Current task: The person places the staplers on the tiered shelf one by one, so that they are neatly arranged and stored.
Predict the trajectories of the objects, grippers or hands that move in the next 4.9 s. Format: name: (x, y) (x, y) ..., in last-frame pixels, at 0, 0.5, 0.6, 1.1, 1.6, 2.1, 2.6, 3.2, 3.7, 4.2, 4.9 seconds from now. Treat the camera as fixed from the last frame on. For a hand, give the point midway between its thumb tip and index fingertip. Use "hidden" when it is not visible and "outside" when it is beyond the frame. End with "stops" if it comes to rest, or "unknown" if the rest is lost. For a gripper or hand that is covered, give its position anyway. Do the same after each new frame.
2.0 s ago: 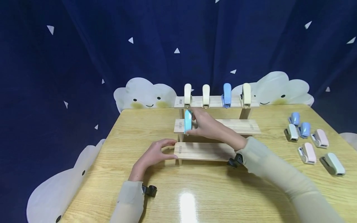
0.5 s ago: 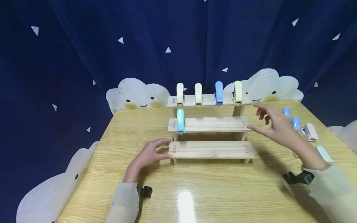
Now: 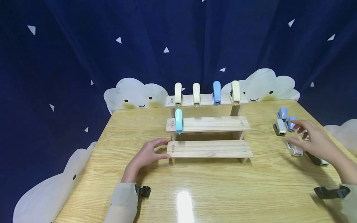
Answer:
pink mini stapler: (295, 148) (295, 146) (295, 146) (295, 146) (285, 136) (266, 127) (233, 122) (205, 122) (199, 121) stops
right hand: (289, 131) (297, 144) (296, 145) (296, 146) (289, 138) (269, 129) (238, 123) (207, 122) (199, 121) (197, 121) (214, 116)

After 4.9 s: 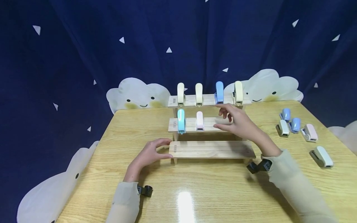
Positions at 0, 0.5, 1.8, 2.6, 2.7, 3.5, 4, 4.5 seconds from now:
pale blue-white mini stapler: (283, 128) hidden (283, 128) (279, 124) (278, 123) (248, 119) (225, 120) (221, 121)
right hand: (217, 116) (255, 114) (284, 128) (282, 125) (281, 123) (252, 121) (228, 122) (223, 121)

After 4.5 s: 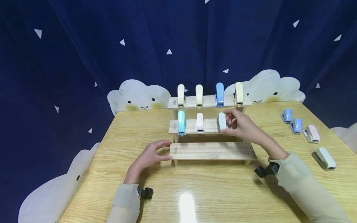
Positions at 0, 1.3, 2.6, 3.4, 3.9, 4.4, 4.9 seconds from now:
pale green and gray stapler: (325, 158) (325, 158) (326, 158) (325, 160) (305, 141) (273, 128) (248, 122)
right hand: (224, 123) (261, 123) (317, 156) (325, 159) (309, 143) (277, 129) (251, 123)

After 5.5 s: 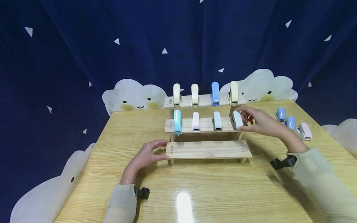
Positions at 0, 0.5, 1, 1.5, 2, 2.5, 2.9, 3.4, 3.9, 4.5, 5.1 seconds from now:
pink mini stapler: (305, 131) (305, 131) (305, 131) (305, 131) (305, 130) (304, 131) (301, 134) (285, 133) (264, 137) (218, 147) (192, 151)
right hand: (237, 121) (240, 118) (273, 115) (302, 122) (306, 131) (305, 132) (301, 136) (288, 134) (266, 139) (221, 148) (193, 152)

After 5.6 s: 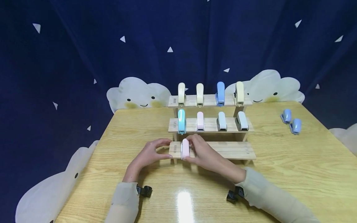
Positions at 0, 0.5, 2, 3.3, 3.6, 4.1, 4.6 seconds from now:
blue mini stapler: (296, 126) (296, 126) (296, 126) (295, 126) (295, 125) (286, 118) (271, 115)
right hand: (186, 150) (185, 149) (291, 117) (297, 127) (296, 125) (288, 119) (275, 117)

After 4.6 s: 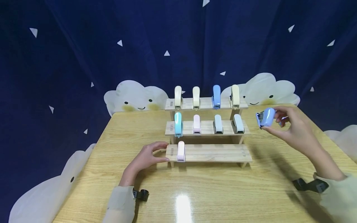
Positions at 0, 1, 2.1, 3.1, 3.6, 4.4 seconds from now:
blue mini stapler: (266, 118) (214, 147) (209, 151) stops
right hand: (270, 120) (217, 147) (210, 151) (266, 115) (282, 116) (286, 119)

